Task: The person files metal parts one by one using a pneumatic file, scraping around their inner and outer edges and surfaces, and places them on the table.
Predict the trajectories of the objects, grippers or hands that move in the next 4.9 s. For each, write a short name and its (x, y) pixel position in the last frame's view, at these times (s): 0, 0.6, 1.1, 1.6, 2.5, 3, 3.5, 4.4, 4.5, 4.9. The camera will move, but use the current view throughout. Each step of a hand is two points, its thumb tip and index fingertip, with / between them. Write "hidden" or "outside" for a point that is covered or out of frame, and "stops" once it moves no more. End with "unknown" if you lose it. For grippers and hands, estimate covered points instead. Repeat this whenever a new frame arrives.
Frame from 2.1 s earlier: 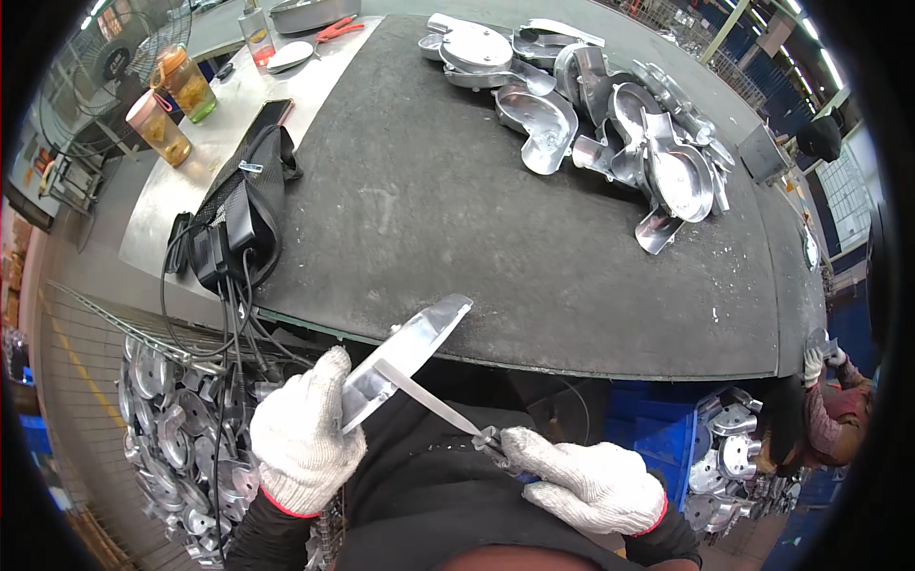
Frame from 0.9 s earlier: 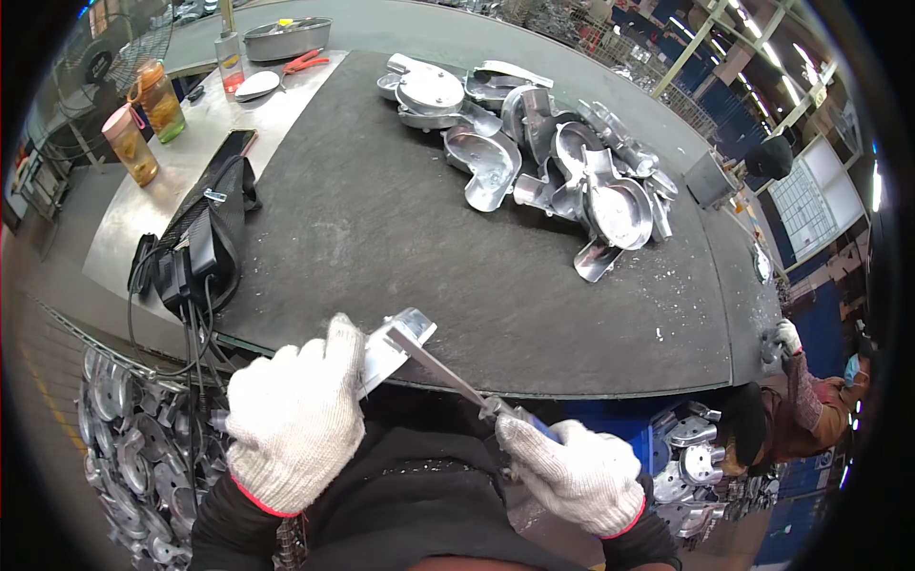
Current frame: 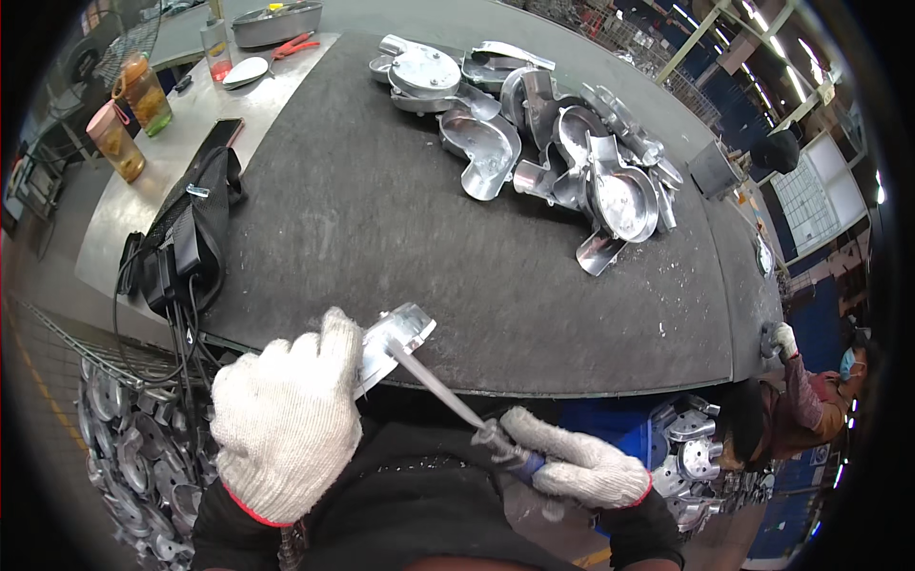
blue pneumatic file: (496, 441) (530, 370) (534, 387) (551, 386) (444, 432) (452, 433) (487, 404) (488, 432) (480, 437) (447, 447)
silver cast metal housing: (389, 344) (365, 315) (430, 319) (463, 311) (309, 372) (326, 375) (339, 362) (368, 341) (375, 339) (371, 334)
left hand: (326, 386)/(334, 341) (375, 352)/(325, 275) (411, 344)/(387, 291) (387, 335)/(393, 310) (239, 415)/(240, 388) (246, 416)/(255, 381) (245, 424)/(261, 382) (273, 414)/(292, 361) (278, 410)/(297, 361) (293, 397)/(294, 352)
right hand: (528, 483)/(504, 419) (522, 444)/(544, 364) (540, 462)/(547, 372) (540, 444)/(561, 381) (478, 481)/(457, 410) (483, 470)/(456, 409) (513, 462)/(495, 412) (505, 474)/(481, 426) (502, 472)/(479, 413) (476, 477)/(454, 422)

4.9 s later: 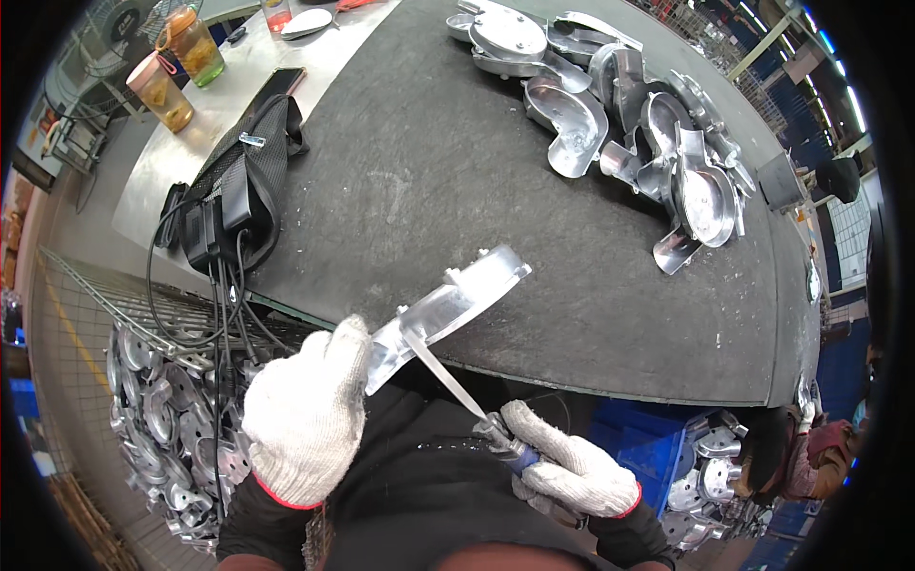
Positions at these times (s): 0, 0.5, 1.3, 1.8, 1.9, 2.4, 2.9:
blue pneumatic file: (500, 437) (512, 426) (517, 416) (478, 455) (472, 459) (462, 472) (458, 483)
silver cast metal housing: (443, 311) (462, 307) (457, 313) (444, 325) stops
left hand: (346, 373)/(354, 325) (366, 366)/(367, 319) (366, 362)/(375, 322) (335, 394)/(355, 337) (333, 395)/(352, 341) (334, 391)/(348, 348) (343, 384)/(352, 345)
right hand: (526, 473)/(511, 410) (535, 467)/(523, 402) (535, 474)/(522, 427) (503, 484)/(483, 423) (496, 486)/(479, 419) (493, 508)/(468, 449) (486, 524)/(464, 461)

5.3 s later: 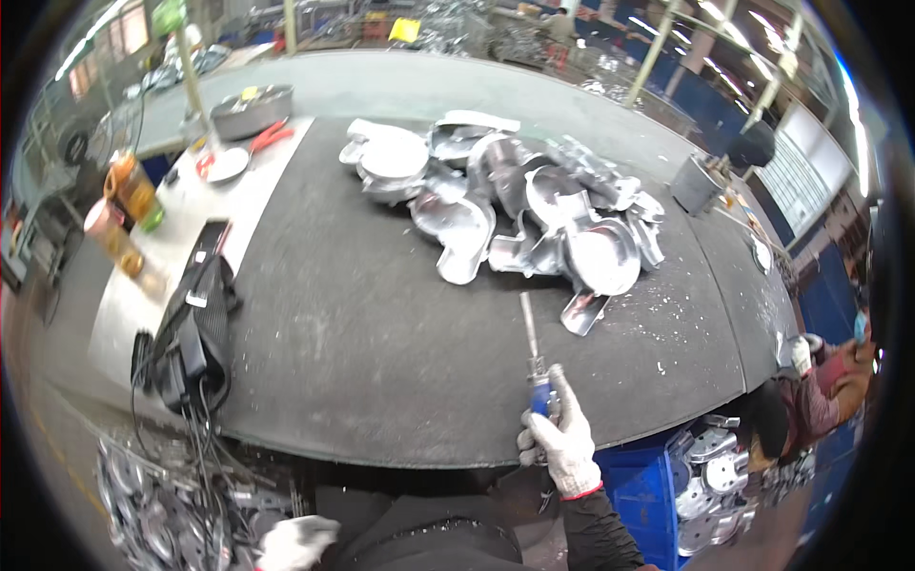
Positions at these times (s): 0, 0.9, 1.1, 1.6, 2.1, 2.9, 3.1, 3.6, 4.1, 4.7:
blue pneumatic file: (538, 374) (551, 375) (560, 376) (552, 461) (516, 510) (514, 511) (523, 512) (529, 487) (521, 482) (517, 487)
silver cast metal housing: (456, 230) (467, 297) (471, 361) (426, 393) (432, 395) (428, 393) (428, 405) (424, 403) stops
left hand: (329, 539)/(328, 524) (426, 317)/(422, 314) (414, 331)/(432, 333) (430, 443)/(433, 427) (419, 448)/(385, 423) (415, 448)/(385, 423) (414, 463)/(387, 433) (411, 459)/(390, 423) (415, 471)/(384, 420) (426, 473)/(388, 441)
right hand: (535, 419)/(561, 373) (542, 420)/(565, 375) (555, 418)/(580, 374) (573, 509)/(571, 448) (529, 546)/(537, 498) (529, 547)/(538, 500) (543, 548)/(540, 498) (556, 521)/(538, 471) (552, 515)/(537, 466) (527, 520)/(536, 474)

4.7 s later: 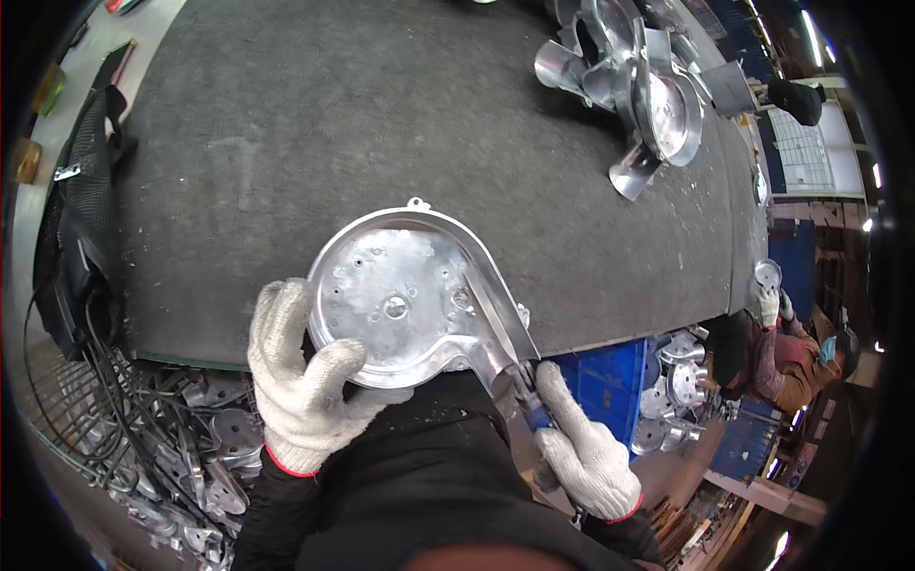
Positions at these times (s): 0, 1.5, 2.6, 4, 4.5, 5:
blue pneumatic file: (523, 388) (525, 356) (477, 334) (497, 348) (471, 327) (495, 356)
silver cast metal housing: (409, 300) (408, 296) (392, 286) (395, 277) stops
left hand: (409, 383)/(352, 349) (371, 369)/(348, 338) (375, 378)/(328, 261) (370, 357)/(328, 245) (366, 351)/(326, 247) (367, 352)/(319, 240)
right hand: (540, 437)/(545, 369) (550, 414)/(543, 335) (522, 396)/(506, 310) (543, 404)/(520, 321) (525, 388)/(495, 304) (548, 404)/(509, 332)

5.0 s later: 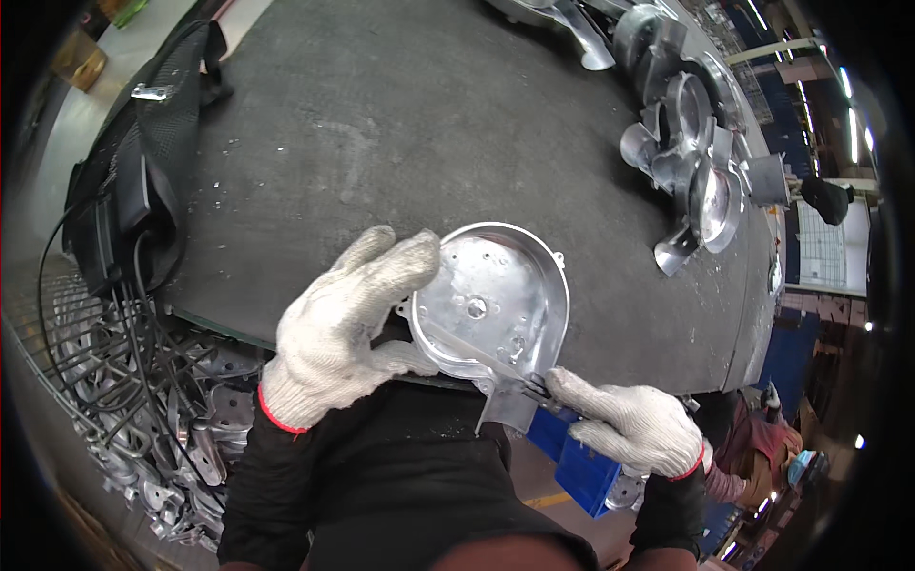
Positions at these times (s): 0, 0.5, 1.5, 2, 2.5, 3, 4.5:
blue pneumatic file: (538, 390) (534, 398) (513, 398) (507, 375) (573, 361) (487, 395) (484, 391)
silver cast metal housing: (486, 304) (490, 306) (455, 241) (430, 230) (420, 237) (386, 241) (398, 265)
left hand: (433, 366)/(422, 254) (434, 371)/(422, 260) (434, 247)/(404, 175) (400, 242)/(368, 175) (382, 255)/(355, 189) (371, 272)/(325, 211) (382, 295)/(339, 245)
right hand: (574, 438)/(554, 371) (572, 443)/(554, 375) (527, 458)/(518, 373) (515, 445)/(512, 356) (570, 417)/(570, 364) (542, 459)/(488, 373) (521, 448)/(499, 360)

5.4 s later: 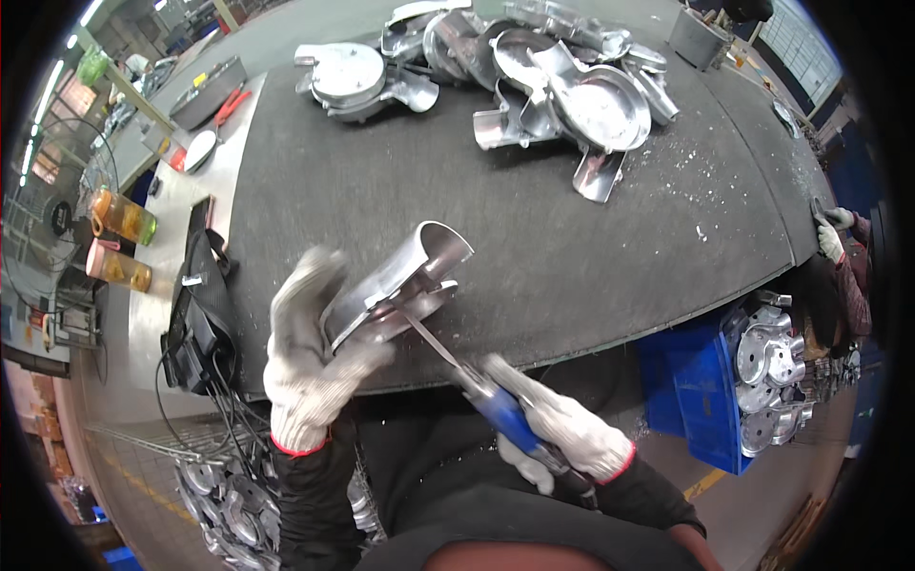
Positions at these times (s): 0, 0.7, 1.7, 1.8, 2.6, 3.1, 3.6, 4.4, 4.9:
blue pneumatic file: (475, 384) (477, 380) (472, 328) (482, 338) (490, 335) (471, 386) (491, 348) (488, 363) (531, 418)
silver cast metal housing: (393, 293) (354, 329) (362, 344) (366, 343) (377, 336) (365, 349) (379, 346) (380, 351) (303, 365)
left hand: (380, 339)/(328, 268) (303, 315)/(290, 282) (316, 345)/(300, 303) (319, 349)/(302, 305) (325, 353)/(317, 296) (318, 371)/(307, 315) (327, 366)/(317, 311) (320, 386)/(321, 323) (267, 377)/(232, 358)
right hand: (532, 416)/(495, 373) (501, 447)/(495, 363) (516, 379)/(483, 331) (522, 392)/(475, 341) (546, 385)/(490, 344) (504, 444)/(483, 364) (536, 396)/(487, 362) (530, 423)/(491, 361) (566, 462)/(539, 397)

